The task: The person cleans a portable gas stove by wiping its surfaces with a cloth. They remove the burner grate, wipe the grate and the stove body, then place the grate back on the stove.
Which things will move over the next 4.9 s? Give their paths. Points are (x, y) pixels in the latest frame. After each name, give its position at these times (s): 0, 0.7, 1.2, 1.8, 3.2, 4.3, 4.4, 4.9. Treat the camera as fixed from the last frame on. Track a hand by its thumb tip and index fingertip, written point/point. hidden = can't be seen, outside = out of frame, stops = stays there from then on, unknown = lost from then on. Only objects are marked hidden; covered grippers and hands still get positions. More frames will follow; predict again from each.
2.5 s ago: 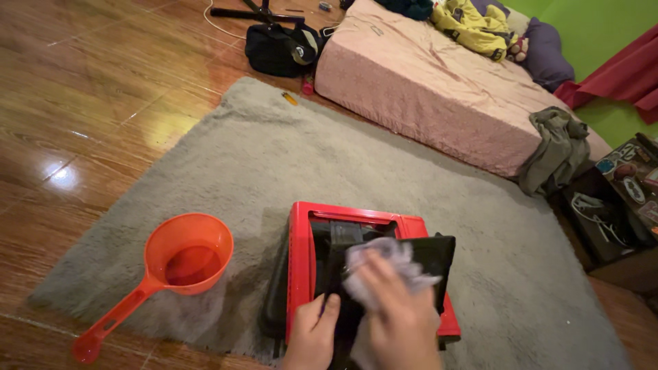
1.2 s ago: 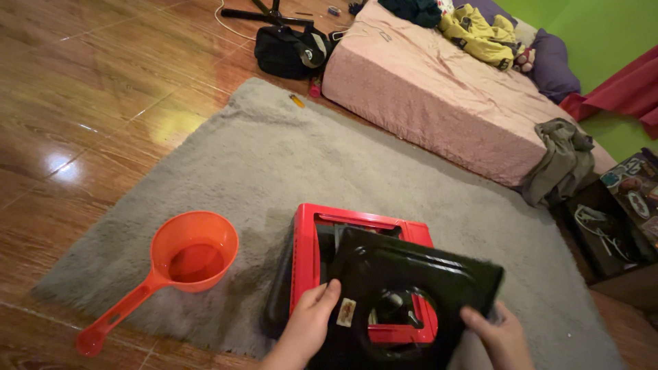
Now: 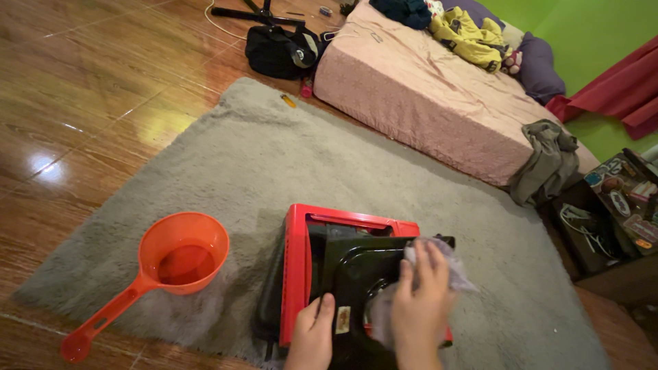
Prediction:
black square burner grate: (389, 308) (381, 300) (387, 305) (372, 298) (399, 288) (373, 300) (377, 302) (362, 292)
light grey cloth: (424, 280) (447, 287) (373, 279) (421, 273) (449, 309) (455, 341) (468, 311) (511, 280)
left hand: (327, 295)/(336, 314) (321, 289)/(327, 307) (326, 294)/(335, 308) (317, 290)/(326, 304) (366, 366)/(366, 311) (304, 264)/(338, 282) (303, 266)/(339, 280) (311, 271)/(335, 284)
right hand: (404, 263)/(415, 243) (433, 248)/(435, 239) (336, 284)/(334, 260) (414, 252)/(416, 232) (507, 263)/(447, 252) (460, 283)/(453, 284) (501, 279)/(492, 284) (593, 261)/(565, 249)

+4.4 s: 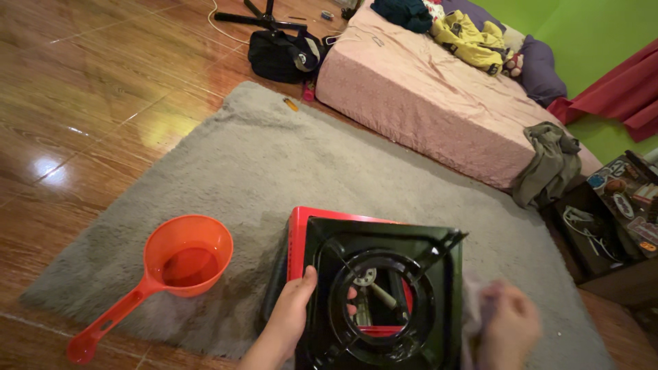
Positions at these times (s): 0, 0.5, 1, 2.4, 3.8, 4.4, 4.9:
black square burner grate: (380, 302) (366, 292) (372, 302) (373, 303) (371, 306) (372, 308) (371, 294)
light grey cloth: (473, 313) (515, 282) (394, 257) (432, 269) (403, 271) (402, 271) (433, 258)
left hand: (308, 265)/(343, 280) (316, 270)/(340, 284) (327, 284)/(337, 304) (330, 289)/(336, 308) (342, 298)/(350, 304) (356, 305)/(361, 315) (332, 282)/(346, 292)
right hand: (506, 281)/(496, 286) (599, 264)/(570, 251) (381, 275)/(364, 259) (418, 275)/(404, 259) (401, 256)/(398, 241) (399, 259)/(395, 247) (451, 235)/(453, 219)

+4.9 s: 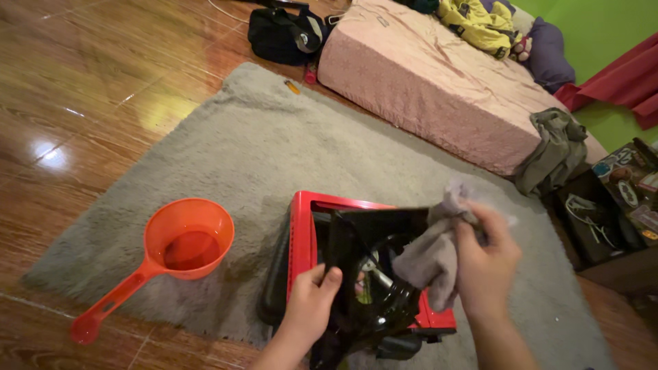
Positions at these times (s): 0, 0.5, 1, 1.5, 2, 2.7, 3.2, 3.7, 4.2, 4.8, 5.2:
black square burner grate: (375, 283) (386, 276) (379, 270) (360, 255) (367, 249) (350, 243) (346, 251) (365, 251) (339, 251) stops
light grey cloth: (440, 247) (357, 258) (354, 275) (350, 299) (359, 271) (351, 277) (352, 308) (365, 272) (348, 308) (402, 300) (384, 309)
left hand: (335, 271)/(349, 280) (316, 264)/(339, 268) (313, 271)/(337, 279) (301, 260)/(335, 261) (317, 274)/(332, 254) (308, 267)/(321, 247) (302, 263)/(318, 245) (330, 285)/(335, 258) (297, 265)/(318, 248) (278, 248)/(310, 241) (275, 251)/(310, 243)
right hand: (459, 223)/(461, 206) (338, 281)/(338, 248) (341, 307)/(338, 277) (335, 333)/(330, 304) (344, 291)/(343, 268) (342, 298)/(337, 273) (340, 348)/(333, 320) (347, 289)/(351, 266) (335, 342)/(334, 324) (396, 330)/(386, 308) (376, 337)/(364, 310)

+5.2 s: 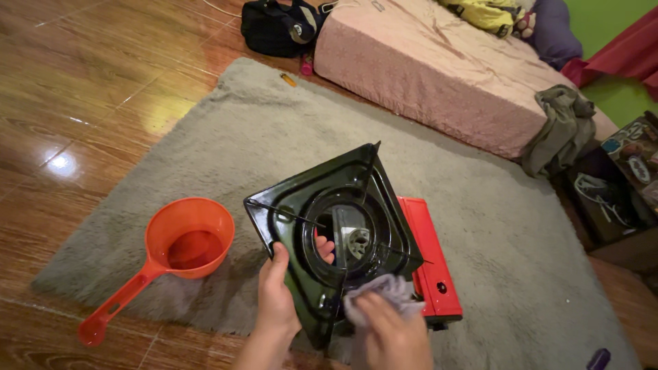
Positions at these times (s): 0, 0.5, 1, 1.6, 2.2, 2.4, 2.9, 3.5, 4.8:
black square burner grate: (337, 238) (338, 243) (345, 249) (341, 250) (345, 246) (355, 249) (388, 255) (413, 281) (377, 307)
light grey cloth: (385, 298) (376, 308) (422, 292) (412, 293) (403, 298) (434, 292) (454, 308) (552, 271) (452, 321)
left hand: (273, 243)/(310, 234) (272, 247)/(311, 238) (276, 246)/(318, 243) (276, 247)/(315, 243) (276, 243)/(315, 239) (283, 245)/(323, 239) (326, 239)/(357, 242) (365, 256)/(371, 256) (340, 280)/(343, 278)
right hand: (377, 326)/(364, 300) (356, 322)/(350, 311) (410, 310)/(403, 288) (401, 309)/(395, 289) (388, 324)/(383, 298) (417, 315)/(416, 289) (439, 330)/(437, 309) (538, 280)/(538, 257) (440, 346)/(429, 327)

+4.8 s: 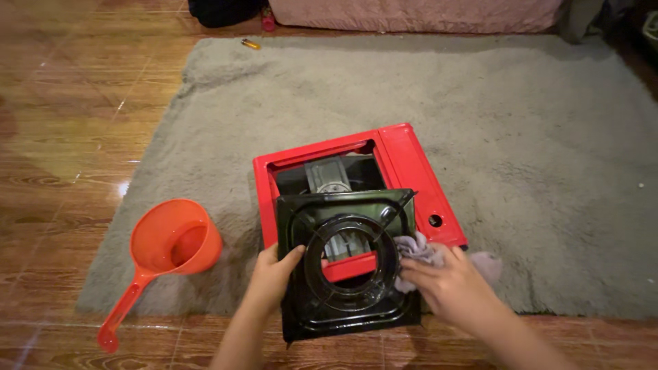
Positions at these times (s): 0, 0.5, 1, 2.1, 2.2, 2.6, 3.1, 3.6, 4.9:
black square burner grate: (350, 263) (354, 268) (358, 270) (368, 264) (368, 265) (367, 267) (366, 264) (367, 267) (363, 261)
light grey cloth: (432, 259) (431, 233) (436, 235) (443, 234) (442, 251) (470, 241) (539, 239) (357, 258) (345, 285)
left hand: (301, 247)/(308, 243) (309, 251)/(315, 245) (313, 253)/(314, 236) (321, 247)/(301, 226) stops
right hand: (422, 289)/(405, 273) (416, 254)/(403, 235) (427, 257)/(410, 242) (426, 248)/(416, 236) (435, 277)/(424, 261) (469, 230)/(462, 214) (586, 219)/(597, 209) (349, 266)/(346, 240) (330, 289)/(332, 252)

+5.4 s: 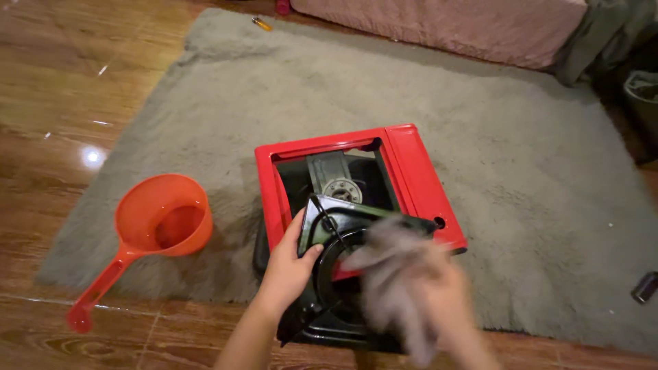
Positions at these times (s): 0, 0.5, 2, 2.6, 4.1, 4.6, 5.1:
black square burner grate: (358, 277) (357, 259) (382, 272) (397, 276) (344, 230) (350, 235) (321, 220)
light grey cloth: (396, 280) (455, 242) (465, 273) (468, 202) (450, 186) (448, 262) (432, 263)
left hand: (320, 247)/(306, 210) (313, 234)/(294, 201) (332, 241)/(314, 201) (349, 253)/(335, 207) (276, 217)/(248, 181) (287, 218)/(259, 175) (256, 210)/(229, 170)
right hand: (414, 269)/(411, 249) (460, 222)/(438, 223) (467, 261)/(463, 252) (476, 228)/(443, 206) (458, 174)/(453, 151) (453, 256)/(455, 230) (433, 262)/(430, 238)

